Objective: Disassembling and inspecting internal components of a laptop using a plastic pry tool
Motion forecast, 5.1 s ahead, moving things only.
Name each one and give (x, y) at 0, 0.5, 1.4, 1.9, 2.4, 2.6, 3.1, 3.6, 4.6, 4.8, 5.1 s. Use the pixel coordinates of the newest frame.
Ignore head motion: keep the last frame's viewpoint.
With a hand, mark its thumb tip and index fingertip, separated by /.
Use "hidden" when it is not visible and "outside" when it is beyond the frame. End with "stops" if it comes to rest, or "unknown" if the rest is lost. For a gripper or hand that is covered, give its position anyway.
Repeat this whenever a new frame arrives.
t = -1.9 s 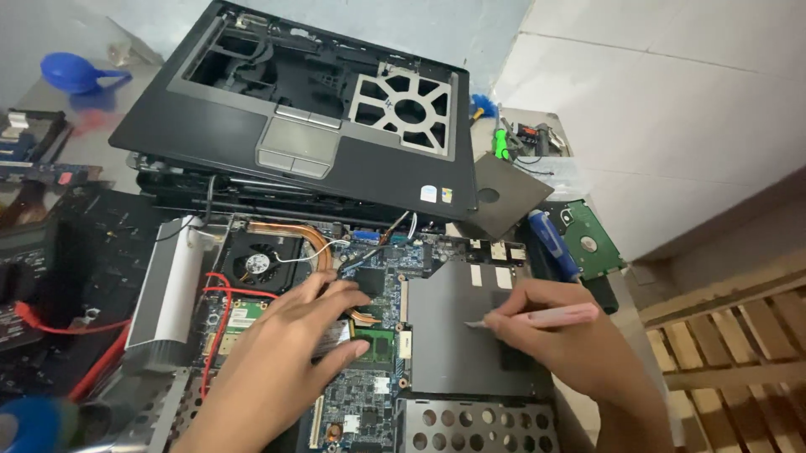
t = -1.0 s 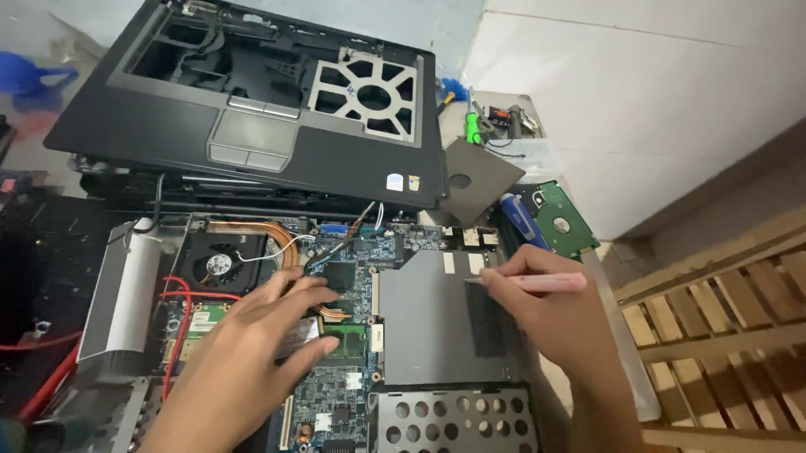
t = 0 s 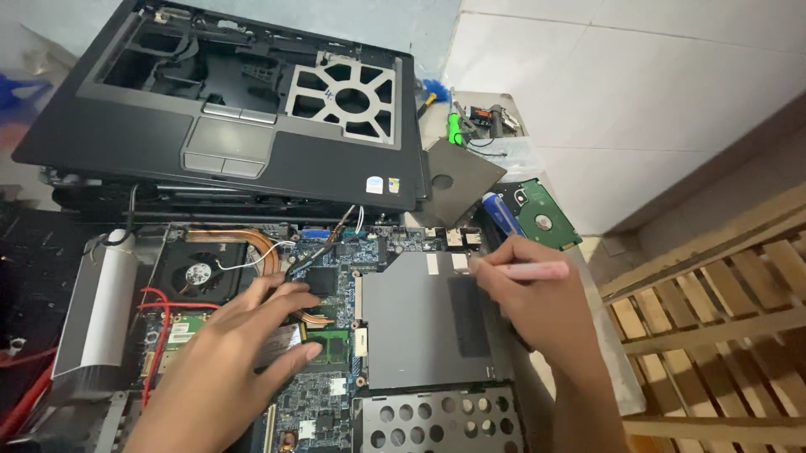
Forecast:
right hand: (475, 266)/(488, 288) (475, 262)/(487, 284) (480, 254)/(486, 272) (482, 260)/(490, 275) (488, 271)/(474, 259) (487, 276)/(481, 264) (485, 276)/(476, 272) (496, 253)/(485, 261) (479, 258)/(477, 262) (479, 268)/(471, 271) (478, 261)/(475, 262)

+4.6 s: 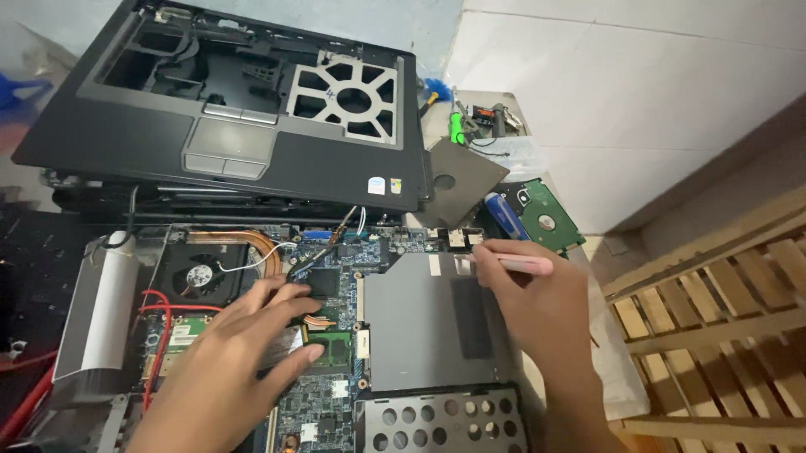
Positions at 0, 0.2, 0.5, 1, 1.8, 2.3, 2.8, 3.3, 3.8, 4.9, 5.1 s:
pink-handled blade pry tool: (508, 262) (511, 279) (506, 267) (514, 277) (514, 277) (516, 273) (508, 263) (505, 264) (515, 273) (481, 259) (479, 263)
right hand: (482, 258)/(480, 263) (482, 269)/(474, 271) (481, 261)/(478, 262) (487, 267)/(478, 273) (487, 265)/(482, 283) (485, 267)/(478, 273) (479, 257)/(475, 259) (480, 257)/(477, 259) (482, 262)/(473, 267) (451, 256)/(448, 258) (453, 257)/(448, 261)

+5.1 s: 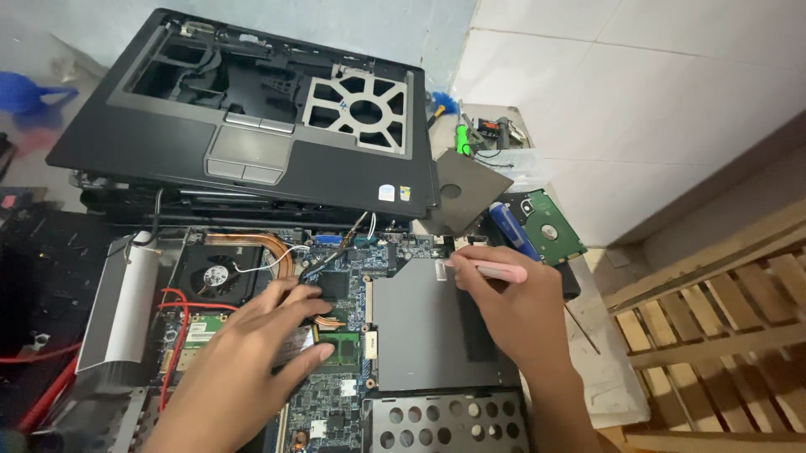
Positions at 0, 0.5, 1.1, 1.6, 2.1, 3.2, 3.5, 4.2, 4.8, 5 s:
pink-handled blade pry tool: (485, 268) (484, 261) (483, 266) (484, 265) (489, 271) (482, 265) (489, 282) (486, 265) (494, 282) (489, 268)

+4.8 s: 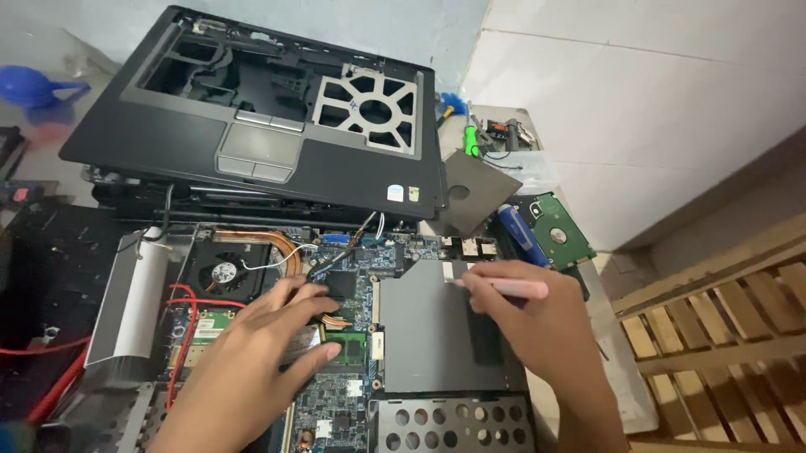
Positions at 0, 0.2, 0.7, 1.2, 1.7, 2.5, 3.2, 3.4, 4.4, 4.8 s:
pink-handled blade pry tool: (501, 286) (496, 272) (492, 270) (498, 270) (500, 282) (496, 277) (499, 270) (495, 273) (498, 286) (493, 283)

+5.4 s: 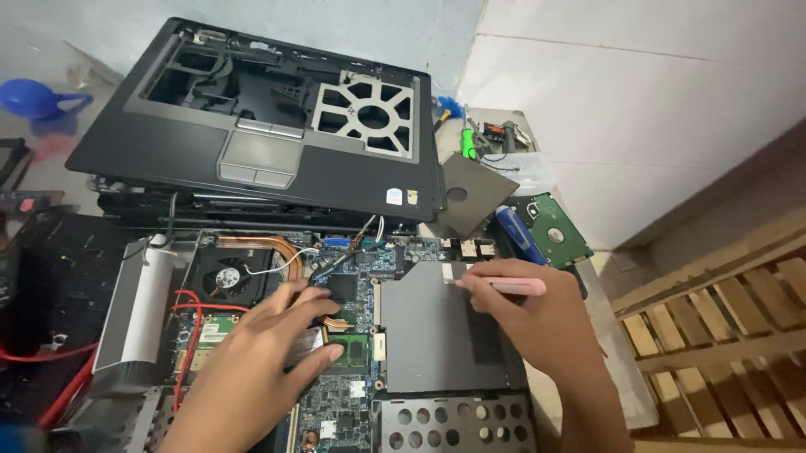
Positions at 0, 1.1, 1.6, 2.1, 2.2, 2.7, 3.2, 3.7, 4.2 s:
pink-handled blade pry tool: (500, 284) (471, 321) (569, 272) (563, 292) (563, 293) (549, 287) (547, 287) stops
left hand: (333, 351)/(336, 313) (383, 358)/(393, 358) (353, 345)/(361, 330) (330, 362)/(341, 311) (329, 362)/(338, 312) (332, 357)/(337, 310) (335, 365)/(339, 312) stops
right hand: (466, 276)/(464, 275) (468, 307)/(432, 334) (554, 265)/(547, 268) (520, 298)/(521, 303) (524, 301)/(525, 300) (513, 299)/(522, 296) (511, 302)/(517, 296) (510, 308)/(516, 301) (505, 312)/(514, 310)

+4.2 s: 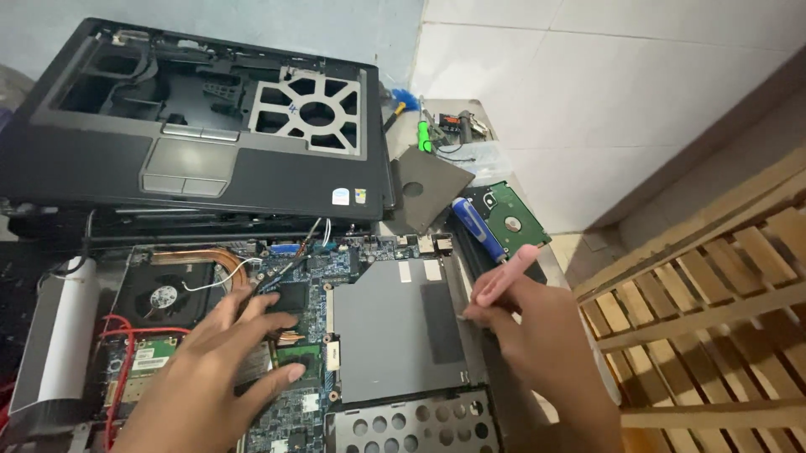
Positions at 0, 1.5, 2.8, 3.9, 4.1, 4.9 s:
pink-handled blade pry tool: (501, 279) (481, 274) (497, 285) (532, 291) (535, 299) (513, 270)
right hand: (465, 307)/(475, 304) (463, 293)/(476, 303) (470, 298)/(479, 303) (494, 281)/(481, 276) (529, 268)/(488, 284) (497, 228)/(475, 275)

